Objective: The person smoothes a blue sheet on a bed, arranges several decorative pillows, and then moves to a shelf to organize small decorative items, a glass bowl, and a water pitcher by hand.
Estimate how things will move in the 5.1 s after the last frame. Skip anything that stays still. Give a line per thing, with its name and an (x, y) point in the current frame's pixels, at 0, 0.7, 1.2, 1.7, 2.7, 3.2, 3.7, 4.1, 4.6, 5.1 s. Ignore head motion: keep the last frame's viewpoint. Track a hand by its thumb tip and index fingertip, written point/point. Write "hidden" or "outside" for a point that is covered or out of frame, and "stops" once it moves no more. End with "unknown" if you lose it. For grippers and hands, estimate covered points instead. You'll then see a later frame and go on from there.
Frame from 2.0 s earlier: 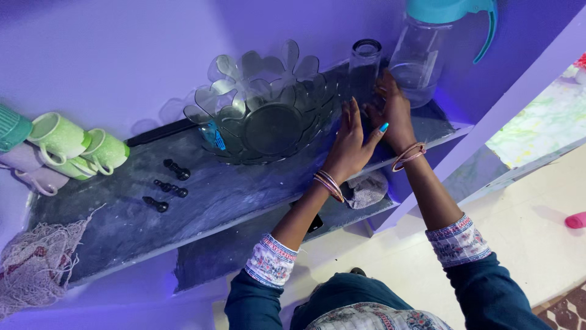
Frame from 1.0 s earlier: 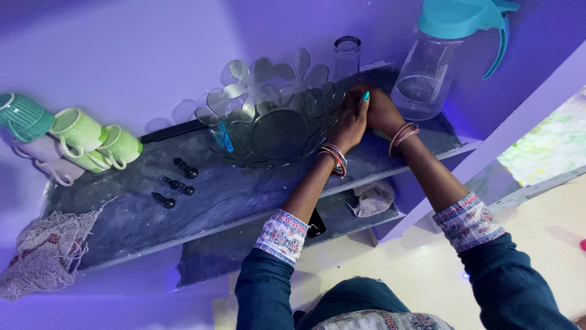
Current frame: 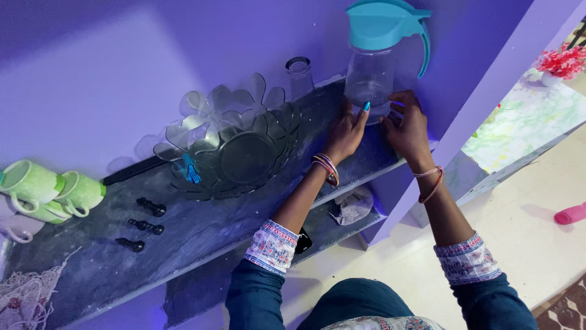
clear pitcher with teal lid: (374, 66) (352, 66) (352, 63) (363, 78) stops
tall black chess king: (152, 206) (152, 206) (152, 206) (152, 206) (152, 206) (152, 206) (152, 206) (152, 206) (99, 263) (115, 253)
black chess bishop: (131, 244) (131, 244) (131, 244) (131, 244) (114, 282) (115, 268) (131, 259) (143, 252) (140, 244) (156, 224)
black chess pawn: (138, 224) (138, 224) (138, 224) (138, 224) (138, 224) (63, 295) hidden hidden hidden hidden
black chess pawn: (155, 228) (155, 228) (155, 228) (155, 228) (97, 287) (94, 286) (89, 289) (111, 277) hidden hidden
left hand: (366, 108)/(344, 98) (357, 97)/(327, 92) (364, 97)/(331, 91) (390, 198)/(363, 152) (174, 255)/(158, 240) (171, 249)/(157, 233) (180, 242)/(166, 227) (183, 239)/(168, 221) (175, 231)/(155, 216) (181, 217)/(166, 204)
right hand: (380, 119)/(392, 97) (362, 127)/(376, 99) (358, 126)/(373, 96) (364, 154)/(387, 142) (183, 241)/(176, 224) (181, 241)/(179, 226) (180, 239)/(164, 224) (187, 226)/(174, 214) (187, 207)/(185, 198) (184, 207)/(177, 197)

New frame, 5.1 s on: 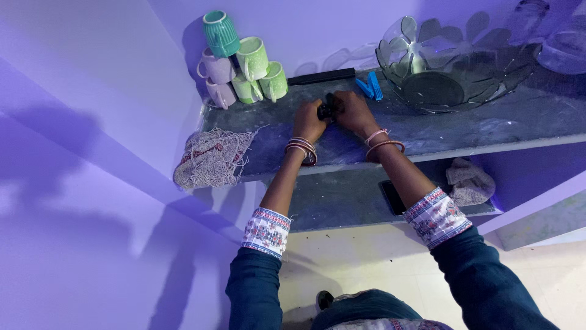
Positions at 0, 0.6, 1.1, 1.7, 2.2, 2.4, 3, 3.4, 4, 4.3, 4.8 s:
black chess bishop: (323, 112) (319, 116) (317, 111) (314, 117) (314, 117) (314, 117) (317, 118) (314, 118) stops
left hand: (328, 120)/(320, 105) (324, 129)/(315, 106) (320, 122)/(315, 110) (306, 115)/(307, 103) (312, 114)/(309, 107) (311, 113)/(303, 99) (320, 129)/(312, 117) (317, 129)/(309, 116) (321, 128)/(307, 111) (321, 130)/(307, 109) (318, 128)/(306, 114)
right hand: (336, 112)/(334, 100) (340, 113)/(342, 96) (335, 115)/(329, 98) (335, 115)/(340, 103) (328, 112)/(336, 99) (331, 111)/(339, 96) (339, 115)/(342, 103) (335, 116)/(342, 98) (328, 106)/(335, 92) (331, 113)/(344, 90) (348, 114)/(346, 96)

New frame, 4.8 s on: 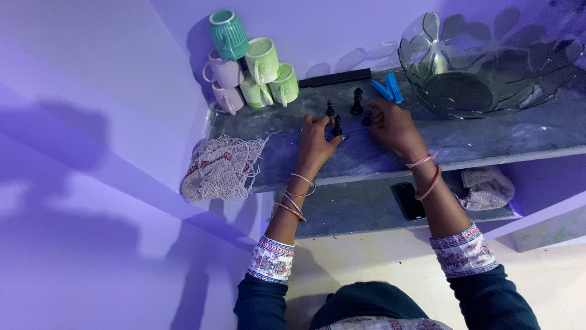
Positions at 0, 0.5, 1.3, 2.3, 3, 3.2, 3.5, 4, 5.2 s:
teal ribbed mug: (229, 35) (229, 35) (229, 35) (215, 38) (219, 46) (220, 44) (219, 38) (217, 42) (228, 42)
frayed knitted cloth: (221, 168) (221, 168) (221, 168) (221, 168) (221, 168) (221, 168) (221, 168) (221, 168) (207, 200)
left hand: (342, 139)/(330, 124) (346, 134)/(333, 118) (345, 137)/(338, 116) (226, 52)/(188, 37) (225, 62)/(193, 37) (230, 69)/(190, 41) (227, 83)/(194, 54) (229, 81)/(196, 65) (192, 113)/(164, 90)
right hand: (374, 125)/(372, 106) (362, 107)/(364, 92) (371, 125)/(372, 109) (263, 83)/(261, 45) (244, 88)/(246, 53) (243, 83)/(246, 49) (243, 83)/(250, 47) (205, 68)/(200, 23) (227, 213)/(189, 207)

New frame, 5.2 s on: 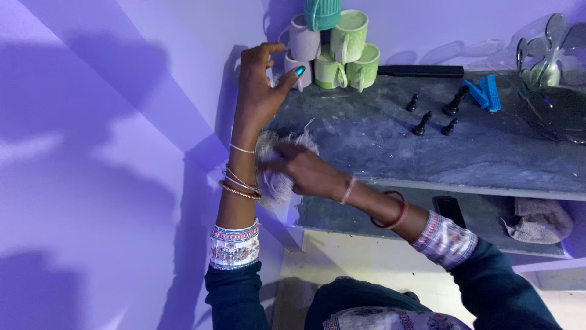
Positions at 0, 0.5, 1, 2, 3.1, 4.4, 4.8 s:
frayed knitted cloth: (279, 165) (276, 126) (279, 149) (317, 138) stops
long black bar: (420, 71) (420, 71) (420, 71) (451, 74) (466, 79) stops
left hand: (298, 73)/(280, 42) (292, 65)/(276, 38) (286, 67)/(269, 39) (433, 74)/(429, 74) (447, 142)/(444, 100) (459, 147)/(451, 97) (455, 149)/(440, 101)
right hand: (296, 182)/(263, 166) (292, 140)/(272, 120) (294, 131)/(287, 108) (478, 59)/(470, 56) (471, 139)/(477, 116) (490, 134)/(478, 110) (492, 139)/(474, 119)

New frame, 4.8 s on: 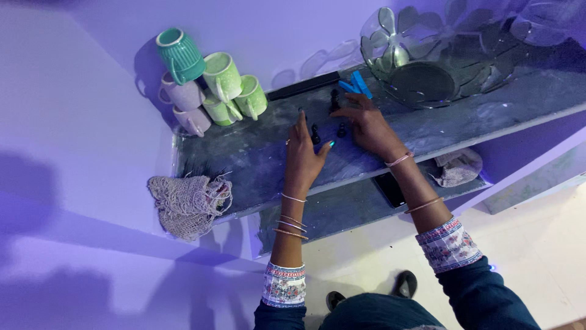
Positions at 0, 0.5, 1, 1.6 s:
left hand: (331, 145)/(298, 110) (300, 158)/(268, 146) (298, 195)/(264, 179) outside/(461, 308)
right hand: (358, 124)/(335, 113) (380, 154)/(372, 138) (412, 241)/(408, 225) outside

